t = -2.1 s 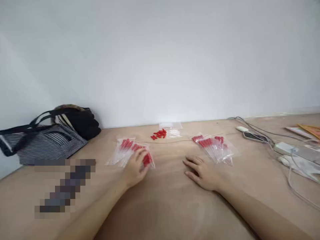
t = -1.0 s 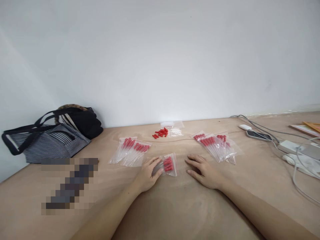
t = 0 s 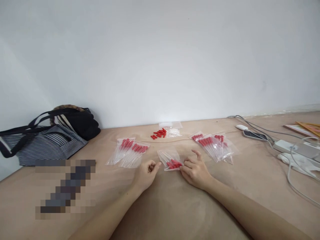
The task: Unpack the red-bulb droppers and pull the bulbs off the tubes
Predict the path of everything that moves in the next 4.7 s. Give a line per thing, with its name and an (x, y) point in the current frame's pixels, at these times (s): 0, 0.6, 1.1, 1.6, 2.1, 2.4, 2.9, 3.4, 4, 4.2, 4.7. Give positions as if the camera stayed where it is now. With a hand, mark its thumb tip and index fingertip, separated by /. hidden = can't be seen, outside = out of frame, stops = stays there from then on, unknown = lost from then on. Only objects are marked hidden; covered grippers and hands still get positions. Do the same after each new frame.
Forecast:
clear zip bag of droppers: (170, 161) (170, 163) (173, 162) (173, 160) (175, 159) (174, 160) (173, 160) (172, 160) (173, 163) (170, 175) (166, 175)
left hand: (161, 164)/(158, 172) (173, 173)/(171, 170) (175, 170)/(170, 167) (175, 173)/(170, 167) (174, 168)/(170, 164) (173, 171)/(166, 161) (172, 172)/(167, 161) (169, 173)/(164, 160) (166, 174)/(169, 166) (167, 179)/(169, 166) (168, 183)/(172, 165)
right hand: (182, 167)/(182, 172) (177, 174)/(176, 178) (174, 173)/(171, 174) (176, 169)/(176, 173) (173, 171)/(172, 170) (175, 168)/(175, 173) (174, 169)/(175, 175) (175, 168)/(173, 171) (186, 159)/(191, 163) (181, 163)/(181, 164) (179, 178)/(176, 169)

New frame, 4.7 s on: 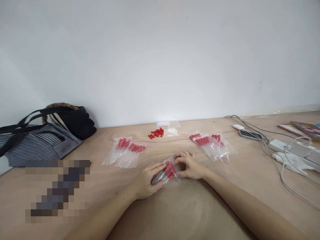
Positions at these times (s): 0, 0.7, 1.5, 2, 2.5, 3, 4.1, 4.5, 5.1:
pair of red-bulb droppers: hidden (170, 176) (179, 169) (178, 157) (180, 157) (181, 149) (183, 152) stops
left hand: (165, 183)/(168, 165) (163, 186)/(168, 168) (155, 187)/(158, 170) (155, 187)/(158, 171) (155, 187)/(159, 170) (154, 187)/(159, 170) (157, 187)/(160, 171) stops
right hand: (176, 177)/(173, 169) (179, 180)/(175, 172) (186, 174)/(180, 167) (181, 155)/(180, 156) (184, 154)/(180, 154) (185, 151)/(178, 150) (166, 186)/(162, 164) (165, 186)/(164, 168) (169, 188)/(170, 178)

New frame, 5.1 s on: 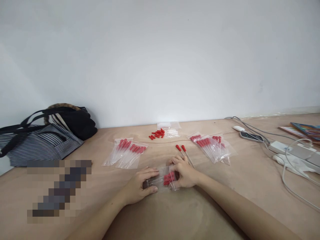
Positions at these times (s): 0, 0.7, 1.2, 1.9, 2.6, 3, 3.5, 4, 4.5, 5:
clear zip bag of droppers: (161, 179) (162, 179) (163, 179) (160, 177) (159, 178) (160, 177) (160, 177) (160, 177) (160, 178) (155, 184)
pair of red-bulb droppers: (165, 179) (168, 177) (172, 176) (177, 171) (199, 160) (195, 155) (188, 155) stops
single red-bulb dropper: hidden hidden hidden (170, 170) (175, 177) (175, 177) (175, 177) (178, 175) (179, 155) (174, 147)
left hand: (158, 189)/(161, 174) (158, 189)/(161, 176) (158, 189)/(161, 176) (153, 188)/(157, 174) (153, 187)/(157, 174) (153, 187)/(157, 176) (153, 187)/(157, 176) (153, 187)/(156, 176) (151, 177)/(154, 170) (149, 178)/(148, 169)
right hand: (170, 189)/(171, 179) (172, 189)/(171, 176) (178, 182)/(181, 179) (181, 173)/(183, 168) (200, 148)/(201, 147) (193, 146)/(192, 144) (184, 144)/(184, 143) (185, 179)/(186, 176) (178, 143)/(179, 143) (171, 147)/(171, 147)

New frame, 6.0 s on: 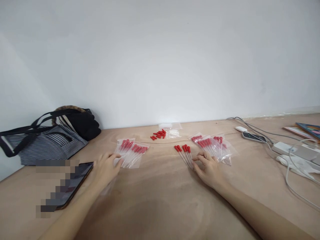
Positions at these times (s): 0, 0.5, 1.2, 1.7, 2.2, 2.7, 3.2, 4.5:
clear zip bag of droppers: (134, 156) (142, 154) (162, 181) (160, 167) (158, 169) (155, 174) (155, 174) (158, 173)
left hand: (121, 159)/(120, 158) (137, 148)/(137, 150) (164, 170)/(164, 173) (167, 184)/(169, 183) (167, 176)/(167, 185) (172, 178)/(167, 183) (168, 174)/(166, 182) (158, 181)/(163, 166)
right hand: (195, 162)/(193, 161) (195, 163)/(193, 163) (176, 176)/(170, 175) (176, 175)/(176, 178) (169, 175)/(172, 185) (168, 174)/(171, 181) (172, 176)/(176, 181) (173, 178)/(168, 169)

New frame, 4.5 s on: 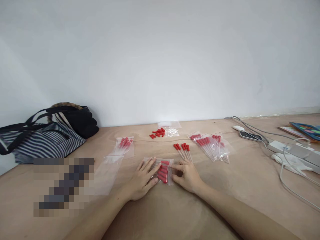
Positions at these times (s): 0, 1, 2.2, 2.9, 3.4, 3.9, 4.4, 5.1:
bunch of three red-bulb droppers: hidden (161, 173) (170, 173) (176, 171) (185, 161) (173, 155) stops
left hand: (157, 179)/(162, 164) (157, 178)/(161, 166) (156, 177)/(160, 169) (155, 177)/(158, 168) (153, 176)/(156, 166) stops
right hand: (172, 175)/(167, 167) (166, 177)/(169, 175) (181, 178)/(175, 175) (182, 175)/(182, 168) (188, 150)/(188, 150) (166, 148)/(167, 147) (167, 146)/(168, 143) (174, 143)/(172, 142)

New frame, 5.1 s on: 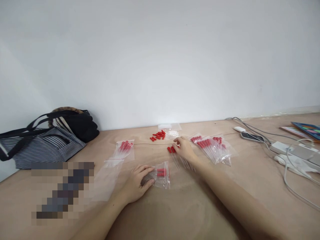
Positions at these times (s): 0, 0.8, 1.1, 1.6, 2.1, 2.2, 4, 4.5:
clear zip bag of droppers: (156, 175) (159, 178) (160, 179) (160, 178) (161, 177) (161, 177) (109, 177) (109, 177)
clear zip bag of droppers: (122, 152) (122, 152) (122, 152) (122, 152) (122, 152) (122, 152) (122, 152) (126, 142)
pair of red-bulb droppers: (156, 173) (162, 175) (162, 176) (170, 179) (195, 167) (198, 165) (183, 157) (183, 157)
left hand: (153, 179)/(156, 170) (155, 183)/(158, 169) (156, 185)/(158, 170) (156, 185)/(159, 170) (156, 184)/(158, 170) (155, 185)/(159, 170) (121, 149)/(110, 150) (128, 136)/(125, 138)
right hand: (175, 146)/(173, 144) (168, 180)/(170, 174) (167, 182)/(170, 175) (180, 182)/(179, 179) (200, 156)/(196, 154) (201, 153)/(198, 151) (190, 168)/(186, 168) (191, 169)/(186, 168)

